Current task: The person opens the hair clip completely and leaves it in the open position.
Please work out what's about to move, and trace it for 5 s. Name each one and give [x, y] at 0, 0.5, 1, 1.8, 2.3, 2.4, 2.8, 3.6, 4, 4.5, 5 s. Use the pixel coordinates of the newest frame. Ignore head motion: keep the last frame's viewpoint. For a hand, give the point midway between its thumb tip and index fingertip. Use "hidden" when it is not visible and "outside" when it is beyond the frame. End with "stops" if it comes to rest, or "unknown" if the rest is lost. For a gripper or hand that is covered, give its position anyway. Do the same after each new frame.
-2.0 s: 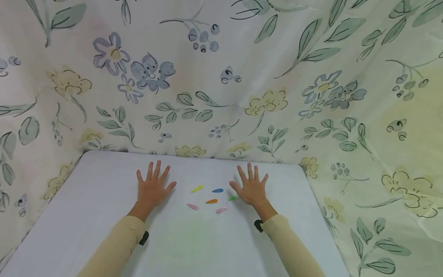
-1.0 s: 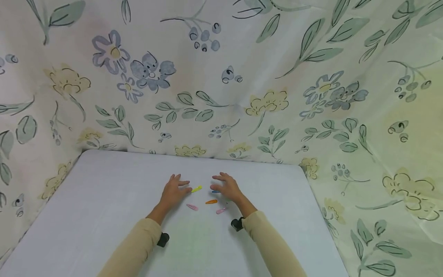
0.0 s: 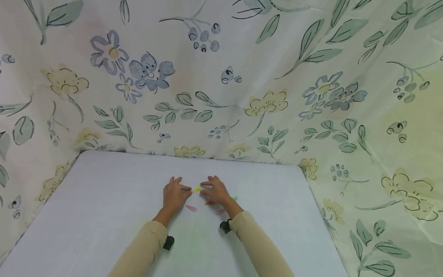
left hand: [189, 192] [190, 193] [190, 193] [190, 192] [193, 187] stops

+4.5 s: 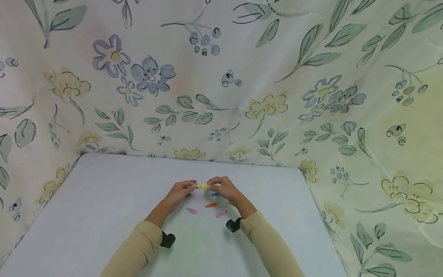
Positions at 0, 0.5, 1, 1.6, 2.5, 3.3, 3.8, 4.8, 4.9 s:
yellow hair clip: [201, 186] [202, 187] [202, 191] [200, 197] [200, 199] hidden hidden hidden hidden
left hand: [196, 186] [196, 188] [195, 192] [193, 197] [193, 200] [208, 198] stops
right hand: [206, 187] [207, 188] [206, 191] [205, 196] [204, 200] [221, 196] [220, 196] [217, 195] [216, 195]

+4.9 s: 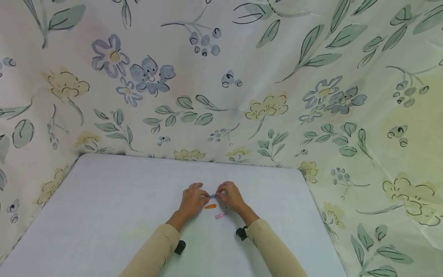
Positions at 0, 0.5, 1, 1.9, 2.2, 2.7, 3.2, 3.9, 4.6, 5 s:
blue hair clip: [213, 196] [211, 192] [209, 189] [209, 189] [209, 189] [209, 189] [210, 188] [210, 187] [210, 193] [211, 195]
left hand: [208, 200] [206, 194] [204, 191] [203, 191] [203, 191] [204, 190] [204, 190] [204, 189] [205, 194] [206, 196]
right hand: [216, 196] [214, 192] [213, 188] [213, 189] [213, 189] [213, 189] [213, 188] [213, 187] [214, 191] [215, 194]

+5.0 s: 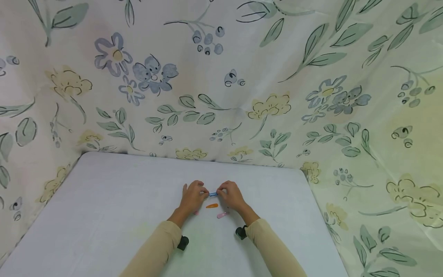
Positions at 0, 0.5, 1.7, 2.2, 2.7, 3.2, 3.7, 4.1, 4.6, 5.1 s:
orange hair clip: [213, 205] [213, 205] [213, 205] [213, 206] [213, 205] [213, 204] [212, 205] [213, 204] [214, 199] [214, 197]
left hand: [207, 196] [207, 197] [207, 210] [207, 208] [207, 208] [207, 207] [205, 207] [206, 205] [205, 199] [205, 196]
right hand: [217, 194] [216, 195] [216, 208] [216, 207] [216, 206] [216, 205] [215, 206] [217, 205] [216, 200] [216, 198]

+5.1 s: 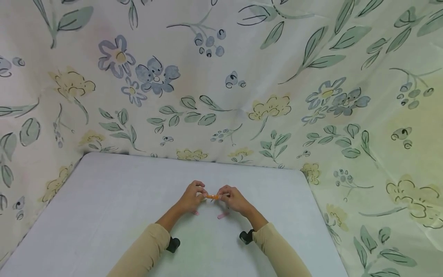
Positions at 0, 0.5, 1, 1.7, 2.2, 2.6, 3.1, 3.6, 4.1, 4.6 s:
orange hair clip: [215, 197] [213, 198] [214, 201] [211, 207] hidden hidden hidden hidden hidden hidden
pink hair clip: [197, 212] [197, 212] [197, 212] [197, 212] [197, 212] [197, 212] [194, 212] [195, 211] [195, 209] [198, 202]
left hand: [205, 197] [205, 199] [206, 203] [204, 206] [196, 208] [188, 212] [189, 212] [189, 210] [189, 209] [192, 200]
right hand: [217, 198] [217, 199] [217, 202] [216, 206] [206, 207] [199, 213] [197, 216] [197, 215] [198, 212] [201, 205]

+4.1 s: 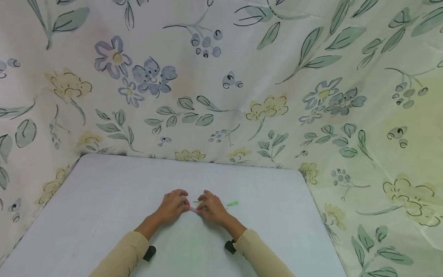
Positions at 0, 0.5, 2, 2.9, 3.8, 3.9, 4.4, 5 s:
pink hair clip: [193, 209] [196, 202] [200, 194] [199, 203] [198, 210] [198, 212] [198, 212] hidden
left hand: [187, 209] [190, 200] [193, 192] [193, 203] [192, 209] [193, 208] [198, 210] [211, 214]
right hand: [196, 213] [199, 205] [203, 196] [203, 205] [203, 210] [204, 209] [221, 207] [225, 213]

